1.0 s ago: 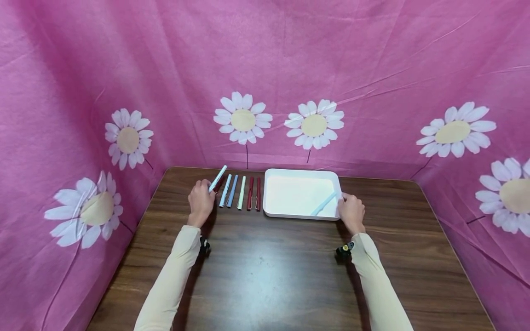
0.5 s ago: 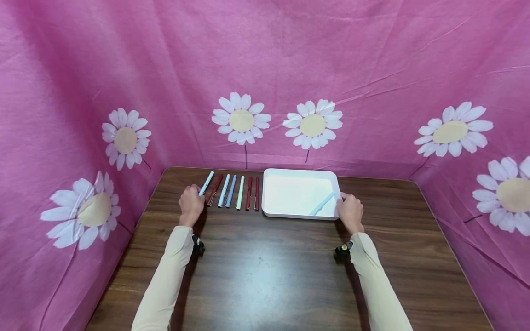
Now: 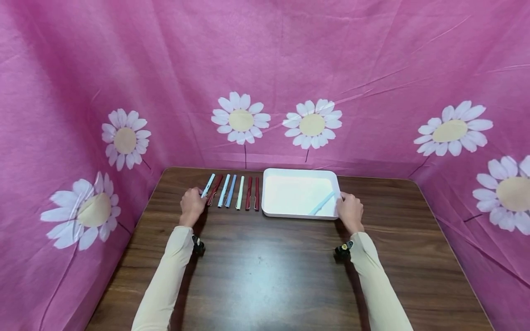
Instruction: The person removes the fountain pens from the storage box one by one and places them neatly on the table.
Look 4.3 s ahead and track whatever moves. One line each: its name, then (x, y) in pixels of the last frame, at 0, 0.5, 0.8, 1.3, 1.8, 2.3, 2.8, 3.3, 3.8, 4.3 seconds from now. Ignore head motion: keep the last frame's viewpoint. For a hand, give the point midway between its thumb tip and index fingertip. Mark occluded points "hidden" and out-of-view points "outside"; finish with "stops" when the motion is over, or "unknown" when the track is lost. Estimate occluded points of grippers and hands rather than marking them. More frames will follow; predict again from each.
left hand: (206, 197) (206, 195) (207, 189) (222, 179) (256, 176) (291, 183) (315, 196) (321, 208) (314, 212) (310, 205)

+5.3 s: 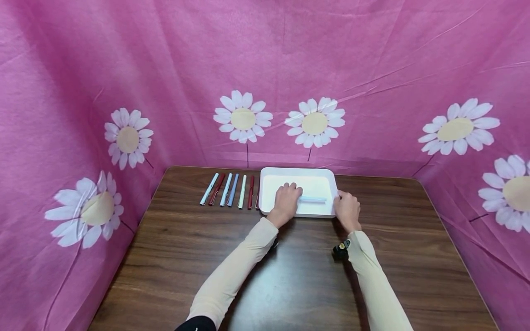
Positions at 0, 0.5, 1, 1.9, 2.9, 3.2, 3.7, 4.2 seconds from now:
light blue fountain pen: (311, 199) (303, 193) (296, 186) (255, 172) (209, 177) (202, 180) (202, 185) hidden
left hand: (303, 196) (294, 194) (286, 188) (247, 182) (206, 188) (197, 193) (197, 197) unknown

